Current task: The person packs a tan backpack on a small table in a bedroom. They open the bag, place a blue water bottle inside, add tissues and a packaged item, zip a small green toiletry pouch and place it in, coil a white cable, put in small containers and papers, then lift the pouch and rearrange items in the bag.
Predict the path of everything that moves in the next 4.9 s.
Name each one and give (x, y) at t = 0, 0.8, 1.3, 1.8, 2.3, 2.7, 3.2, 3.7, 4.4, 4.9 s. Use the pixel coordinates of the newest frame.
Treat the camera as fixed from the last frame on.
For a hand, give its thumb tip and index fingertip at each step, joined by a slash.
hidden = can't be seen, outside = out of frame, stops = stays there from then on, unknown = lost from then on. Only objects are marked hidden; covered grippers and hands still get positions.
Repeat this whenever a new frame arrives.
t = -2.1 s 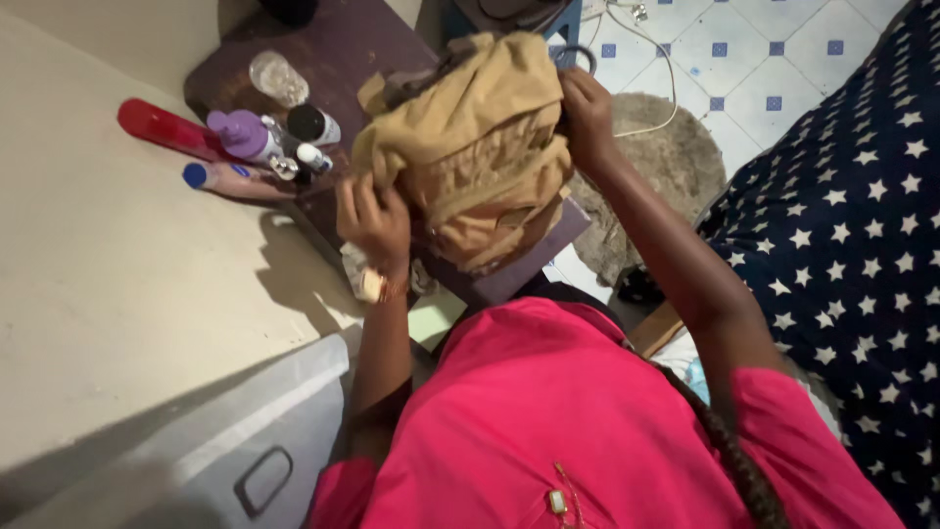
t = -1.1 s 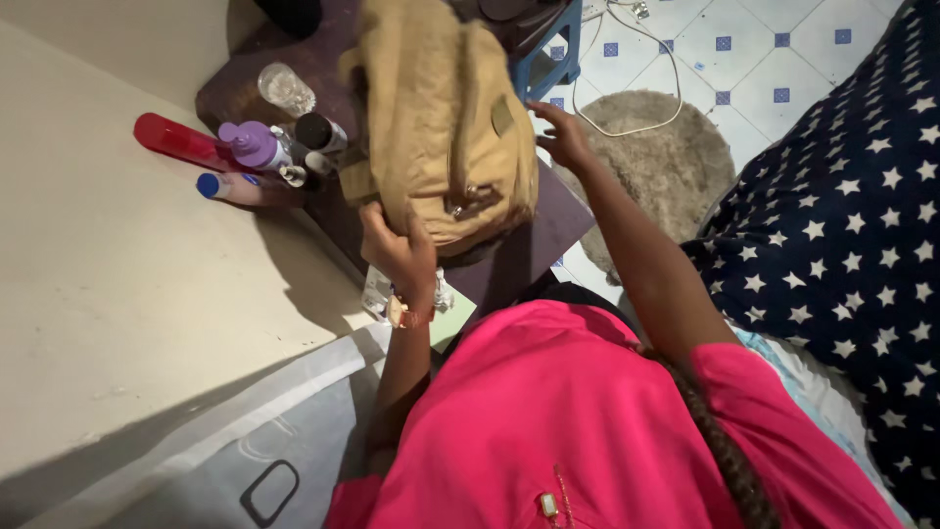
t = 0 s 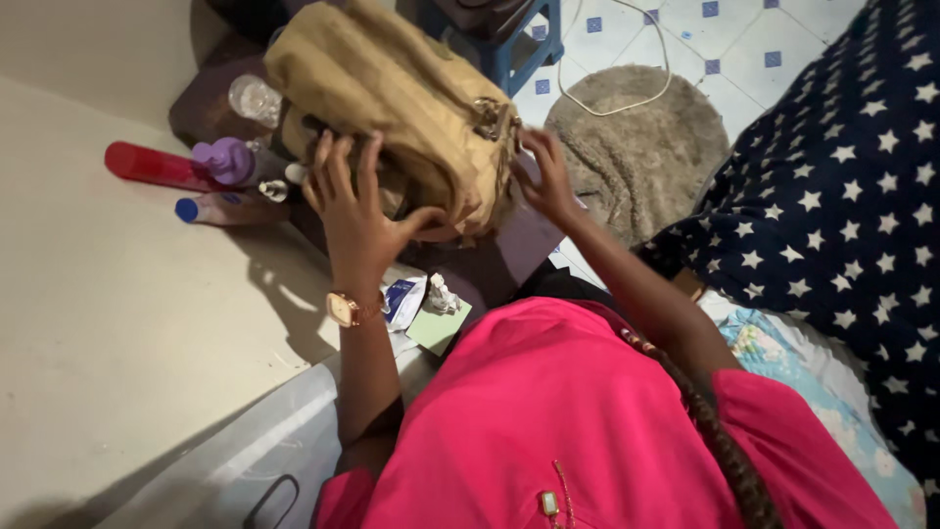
tan backpack: (399, 121) (408, 122) (418, 123) (422, 122) (431, 116) (446, 133) (447, 145) (447, 148) (452, 139) (429, 112)
left hand: (431, 213)/(373, 146) (466, 223)/(398, 180) (344, 167)/(288, 152) (419, 190)/(385, 175) (438, 144)/(439, 102) (438, 86)/(408, 27) (409, 104)/(414, 100) (419, 137)/(417, 133) (378, 158)/(357, 147) (380, 163)/(386, 183)
right hand: (508, 166)/(518, 132) (512, 141)/(507, 107) (477, 210)/(493, 143) (488, 158)/(485, 109) (503, 170)/(507, 133) (506, 184)/(507, 152) (490, 187)/(509, 151) (493, 215)/(491, 152) (503, 234)/(515, 185) (502, 122)/(492, 59)

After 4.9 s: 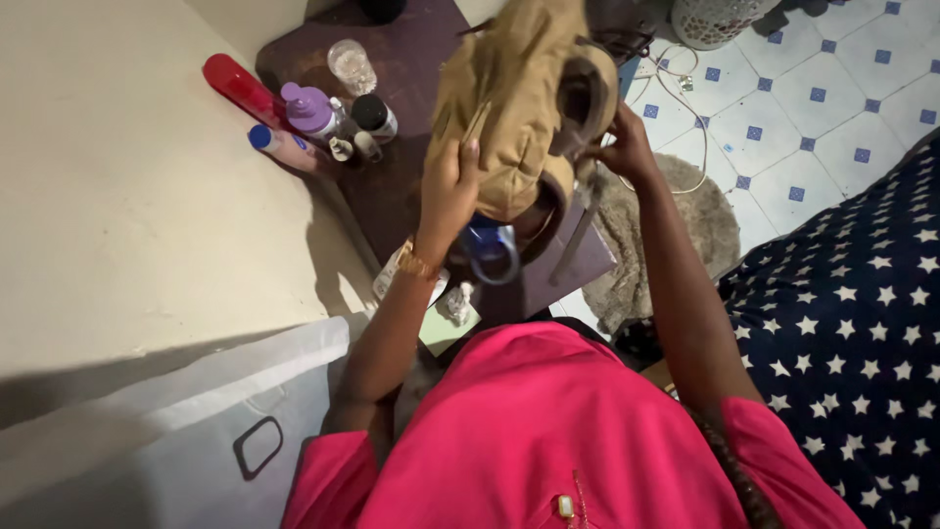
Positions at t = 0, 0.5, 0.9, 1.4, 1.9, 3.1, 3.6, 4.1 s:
tan backpack: (517, 118) (462, 143) (468, 136) (491, 169) (505, 188) (464, 248) (464, 248) (441, 234)
blue water bottle: (488, 244) (488, 244) (551, 233) (610, 253) (651, 266) (907, 235) (655, 69) outside
left hand: (477, 140)/(469, 161) (464, 199)/(470, 204) (477, 195)/(483, 218) (510, 244)/(507, 269) (606, 278)/(582, 272) (693, 315)/(669, 211) (502, 225)/(482, 162) (397, 222)/(355, 175)
right hand: (576, 151)/(588, 95) (600, 145)/(576, 131) (516, 255)/(561, 207) (561, 276)/(589, 232) (600, 300)/(604, 257) (879, 225)/(813, 104) (593, 158)/(593, 67) outside

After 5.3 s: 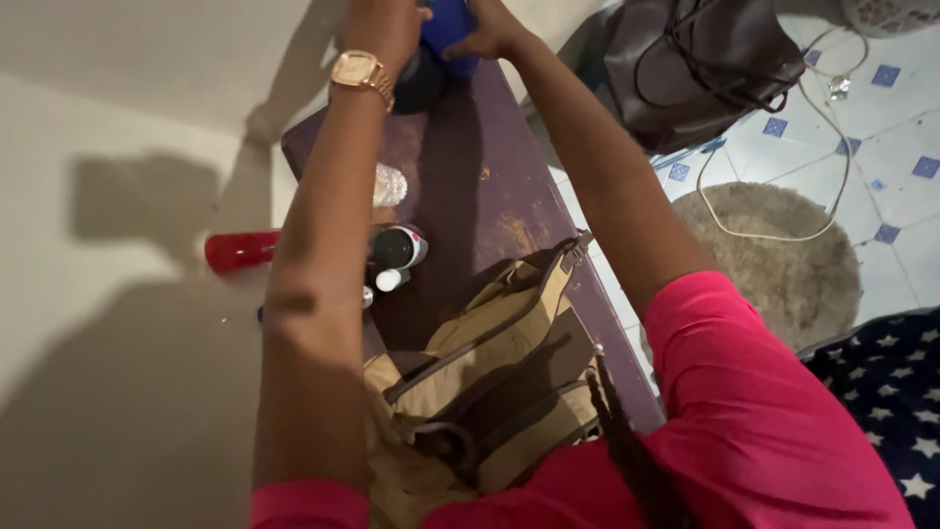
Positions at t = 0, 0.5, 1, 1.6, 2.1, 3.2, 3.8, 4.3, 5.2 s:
tan backpack: (477, 389) (477, 389) (477, 389) (468, 382) (508, 368) (577, 338) (609, 345) (579, 376) (584, 393)
blue water bottle: (448, 29) (442, 39) (448, 54) stops
black cylindrical speaker: (416, 81) hidden hidden (344, 261) stops
right hand: (448, 60)/outside (449, 74)/(455, 9) (466, 91)/(485, 7) outside/(461, 505) (561, 526)/(547, 515) (718, 461)/(724, 463) (500, 437)/(483, 420) (479, 422)/(468, 408) (609, 513)/(611, 506)

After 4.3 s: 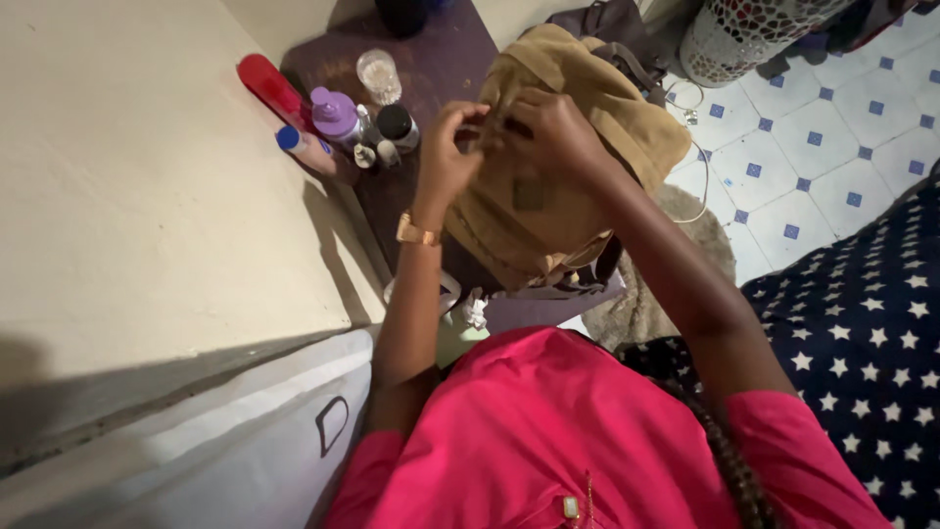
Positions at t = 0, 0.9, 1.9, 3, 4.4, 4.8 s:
tan backpack: (566, 162) (571, 164) (573, 160) (577, 149) (556, 141) (556, 141)
folded white tissues: hidden hidden hidden (547, 192) (544, 204) (596, 193)
left hand: (484, 140)/(490, 115) (493, 134)/(500, 123) (546, 192)/(551, 185) (550, 244)/(540, 227) (495, 241)/(515, 194) (546, 229)/(528, 186)
right hand: (507, 138)/(503, 118) (602, 191)/(602, 189) (590, 264)/(589, 258) (581, 256)/(609, 238) (565, 222)/(562, 200) (593, 203)/(593, 195)

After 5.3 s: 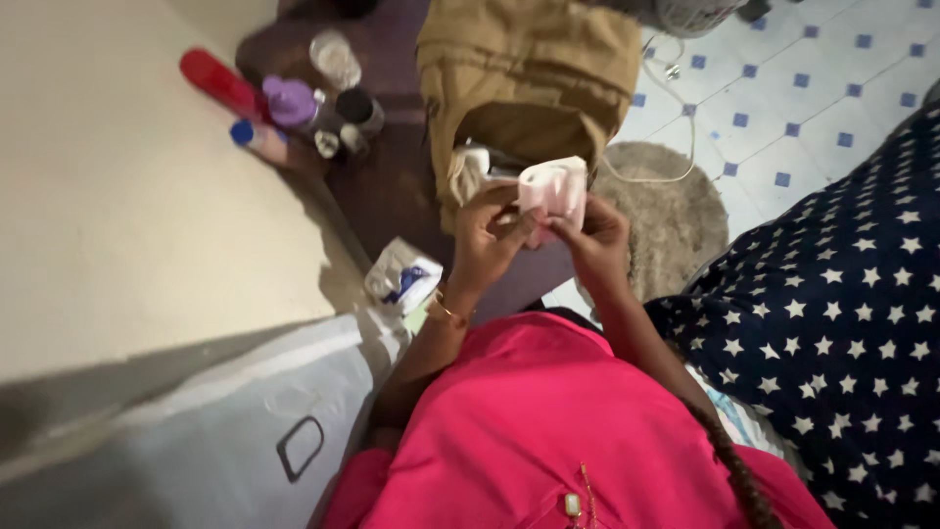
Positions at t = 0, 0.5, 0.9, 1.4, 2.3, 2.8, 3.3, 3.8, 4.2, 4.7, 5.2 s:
folded white tissues: (552, 194) (657, 210) (639, 211) (702, 176) outside (594, 17) (574, 16) (574, 43) hidden hidden hidden
white and blue tissue packet: (402, 278) (404, 267) (416, 266) (527, 112) (586, 70) (593, 63) (585, 65) (579, 72) (571, 66) (576, 66) (574, 54)
left hand: (532, 213)/(526, 191) (391, 253)/(375, 236) (387, 244)/(390, 234) (462, 34)/(471, 7) (559, 65)/(562, 38) (565, 62)/(562, 50) (540, 67)/(548, 48) (568, 78)/(567, 58) (573, 103)/(573, 74) (583, 94)/(564, 57) (553, 60)/(538, 36)
right hand: (550, 220)/(554, 204) (627, 214)/(654, 190) (622, 222)/(641, 201) (673, 186)/(691, 171) outside (607, 7)/(584, 16) (569, 41)/(564, 24) (571, 59)/(549, 46) (609, 97)/(549, 35) (602, 56)/(614, 32) (604, 71)/(587, 38)

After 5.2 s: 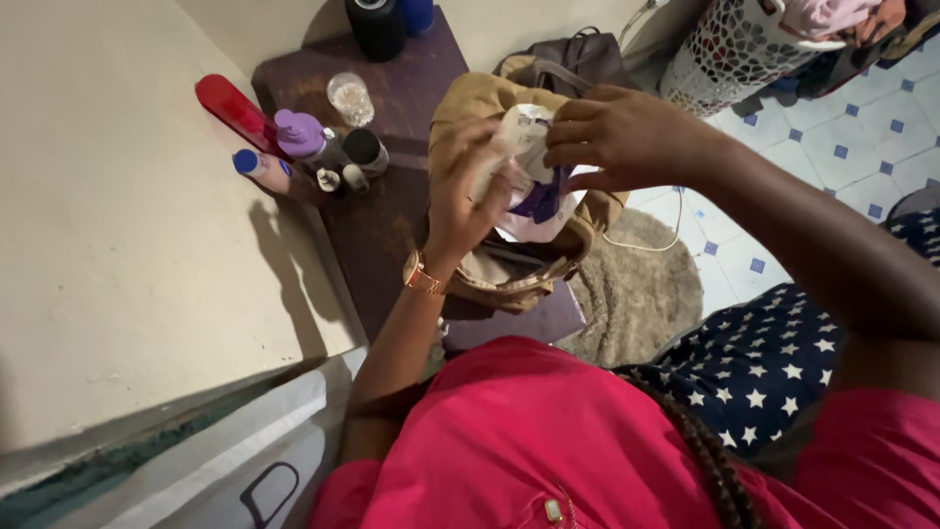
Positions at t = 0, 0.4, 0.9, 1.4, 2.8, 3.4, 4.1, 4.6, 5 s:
tan backpack: (521, 213) (521, 213) (521, 213) (521, 213) (521, 213) (508, 143) (496, 148) (481, 160) (475, 161)
white and blue tissue packet: (535, 176) (533, 176) (534, 175) (420, 270) (365, 248) stops
white pen with blue cap: (478, 256) (478, 256) (478, 256) (478, 256) (478, 256) (485, 240) (490, 226) (484, 227) (523, 206)
left hand: (518, 176)/(506, 154) (508, 154)/(489, 125) (481, 167)/(464, 118) (391, 270)/(342, 235) (469, 258)/(482, 238) (471, 277)/(472, 272) (478, 280)/(482, 270) (491, 286)/(484, 277) (485, 283)/(476, 278)
right hand: (564, 189)/(549, 160) (559, 177)/(570, 118) (547, 178)/(576, 120) (437, 285)/(452, 216) (517, 268)/(515, 258) (483, 214)/(482, 191) (521, 240)/(514, 226) (520, 236)/(514, 226) (523, 232)/(510, 221)

